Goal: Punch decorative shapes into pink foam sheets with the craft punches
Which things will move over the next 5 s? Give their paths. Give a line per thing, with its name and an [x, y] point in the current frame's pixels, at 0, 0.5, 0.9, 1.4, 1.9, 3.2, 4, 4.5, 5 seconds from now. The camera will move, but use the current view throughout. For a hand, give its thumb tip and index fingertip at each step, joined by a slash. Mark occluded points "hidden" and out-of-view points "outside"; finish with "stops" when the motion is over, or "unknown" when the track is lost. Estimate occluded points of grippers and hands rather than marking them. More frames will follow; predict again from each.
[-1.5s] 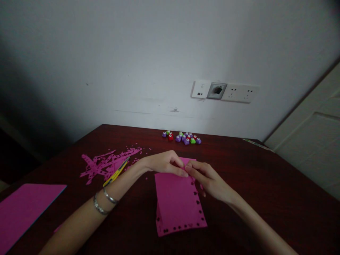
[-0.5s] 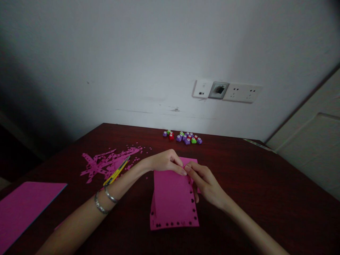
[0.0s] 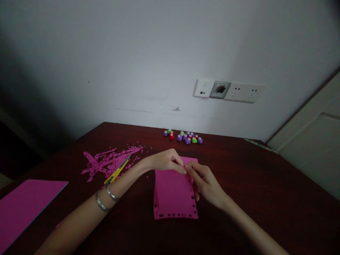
small pink foam sheet: [174, 192] [175, 189] [169, 195] [170, 204] [173, 197] [182, 194] [185, 194] [186, 190] [189, 182]
left hand: [187, 174]/[174, 175] [187, 171]/[179, 175] [184, 178]/[180, 179] [184, 179]/[187, 182] [185, 175]/[186, 178] [190, 166]/[186, 172] [194, 175]/[183, 178] [193, 171]/[189, 172] [190, 171]/[185, 171]
right hand: [186, 168]/[188, 178] [186, 166]/[188, 175] [188, 173]/[190, 184] [190, 173]/[193, 185] [189, 171]/[193, 183] [193, 167]/[198, 181] [192, 164]/[194, 178] [193, 164]/[195, 177] [197, 158]/[202, 169]

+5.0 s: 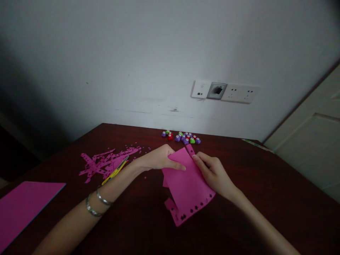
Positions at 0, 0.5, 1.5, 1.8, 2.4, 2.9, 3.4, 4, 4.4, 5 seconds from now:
small pink foam sheet: [186, 182] [186, 180] [183, 175] [182, 173] [181, 165] [195, 174] [192, 197] [196, 204] [193, 210] [193, 208]
punched pink foam border strip: [198, 207] [197, 207] [195, 198] [196, 198] [191, 186] [206, 160] [202, 171] [200, 168] [199, 173] [200, 173]
left hand: [187, 171]/[182, 171] [186, 168]/[183, 168] [182, 164]/[179, 165] [182, 163]/[181, 163] [179, 153]/[177, 154] [177, 148]/[176, 147] [194, 169]/[188, 175] [192, 170]/[188, 173] [193, 177]/[190, 179] [193, 174]/[187, 176]
right hand: [194, 158]/[199, 169] [195, 157]/[198, 168] [193, 158]/[194, 168] [194, 157]/[199, 168] [196, 158]/[198, 167] [199, 161]/[196, 162] [191, 175]/[191, 181] [193, 174]/[193, 180] [190, 182]/[190, 187] [190, 185]/[187, 184]

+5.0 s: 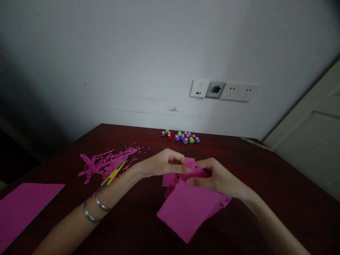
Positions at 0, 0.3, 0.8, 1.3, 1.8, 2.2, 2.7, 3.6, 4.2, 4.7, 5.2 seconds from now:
small pink foam sheet: [190, 207] [185, 202] [191, 211] [191, 206] [187, 199] [188, 201] [188, 203] [187, 204] [187, 198] [178, 188] [175, 180]
punched pink foam border strip: [197, 171] [197, 170] [198, 170] [200, 169] [199, 169] [199, 169] [199, 172] [197, 173] [197, 172] [191, 163] [200, 189]
left hand: [190, 173]/[185, 175] [191, 174]/[187, 176] [191, 175]/[181, 178] [190, 174]/[184, 177] [190, 180]/[182, 180] [186, 180]/[184, 179] [187, 180]/[183, 181] [186, 182]/[181, 182] [183, 177]/[179, 177] [177, 152]/[176, 148] [181, 162]/[178, 159]
right hand: [188, 184]/[185, 183] [187, 185]/[190, 189] [186, 183]/[199, 191] [188, 180]/[205, 187] [187, 184]/[188, 187] [188, 184]/[192, 187] [188, 185]/[187, 187] [185, 187]/[183, 188] [187, 185]/[182, 181] [186, 168]/[183, 177] [185, 163]/[183, 163]

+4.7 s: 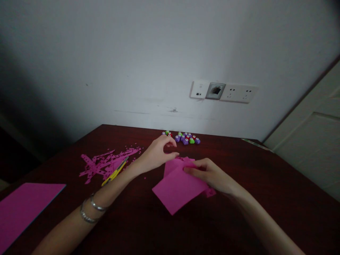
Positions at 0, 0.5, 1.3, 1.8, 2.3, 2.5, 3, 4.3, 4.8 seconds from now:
small pink foam sheet: [178, 188] [175, 181] [169, 190] [174, 189] [175, 186] [175, 185] [175, 185] [174, 178] [176, 176]
punched pink foam border strip: [191, 164] [200, 189] [194, 199] [198, 200] [196, 198] [195, 197] [196, 198] [203, 175] [202, 173]
left hand: [177, 153]/[176, 149] [181, 162]/[178, 160] [184, 173]/[181, 177] [188, 175]/[184, 176] [188, 172]/[184, 174] [187, 171]/[184, 173] [186, 170]/[185, 171] [184, 171]/[178, 174] [183, 170]/[180, 171]
right hand: [186, 169]/[183, 178] [185, 164]/[183, 163] [183, 166]/[187, 179] [186, 165]/[187, 177] [186, 165]/[185, 175] [186, 165]/[186, 175] [186, 163]/[187, 174] [192, 156]/[193, 164] [195, 153]/[197, 163]

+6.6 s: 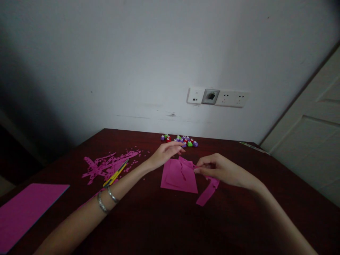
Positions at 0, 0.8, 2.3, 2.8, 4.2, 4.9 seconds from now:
small pink foam sheet: [178, 175] [178, 175] [179, 173] [179, 174] [182, 176] [185, 177]
punched pink foam border strip: [212, 184] [115, 138] [109, 150] stops
left hand: [180, 149]/[185, 146] [108, 140]/[109, 142] [173, 169]/[174, 161] [173, 169]/[174, 161] [175, 164]/[175, 157] [179, 183]/[180, 180]
right hand: [196, 170]/[201, 177] [193, 161]/[191, 166] [187, 170]/[188, 166] [187, 167]/[189, 166] stops

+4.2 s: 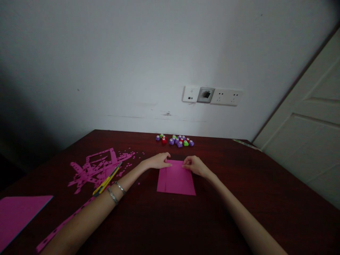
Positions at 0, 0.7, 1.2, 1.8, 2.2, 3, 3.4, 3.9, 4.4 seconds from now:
left hand: [172, 166]/[171, 158] [176, 187]/[177, 183] [177, 190]/[177, 182] [153, 159]/[158, 154] [153, 159]/[159, 154] [153, 159]/[159, 154] [153, 159]/[159, 154] [153, 159]/[159, 154] [156, 141]/[154, 140]
right hand: [184, 166]/[184, 166] [184, 167]/[184, 167] [183, 169]/[183, 169] [202, 166]/[201, 159] stops

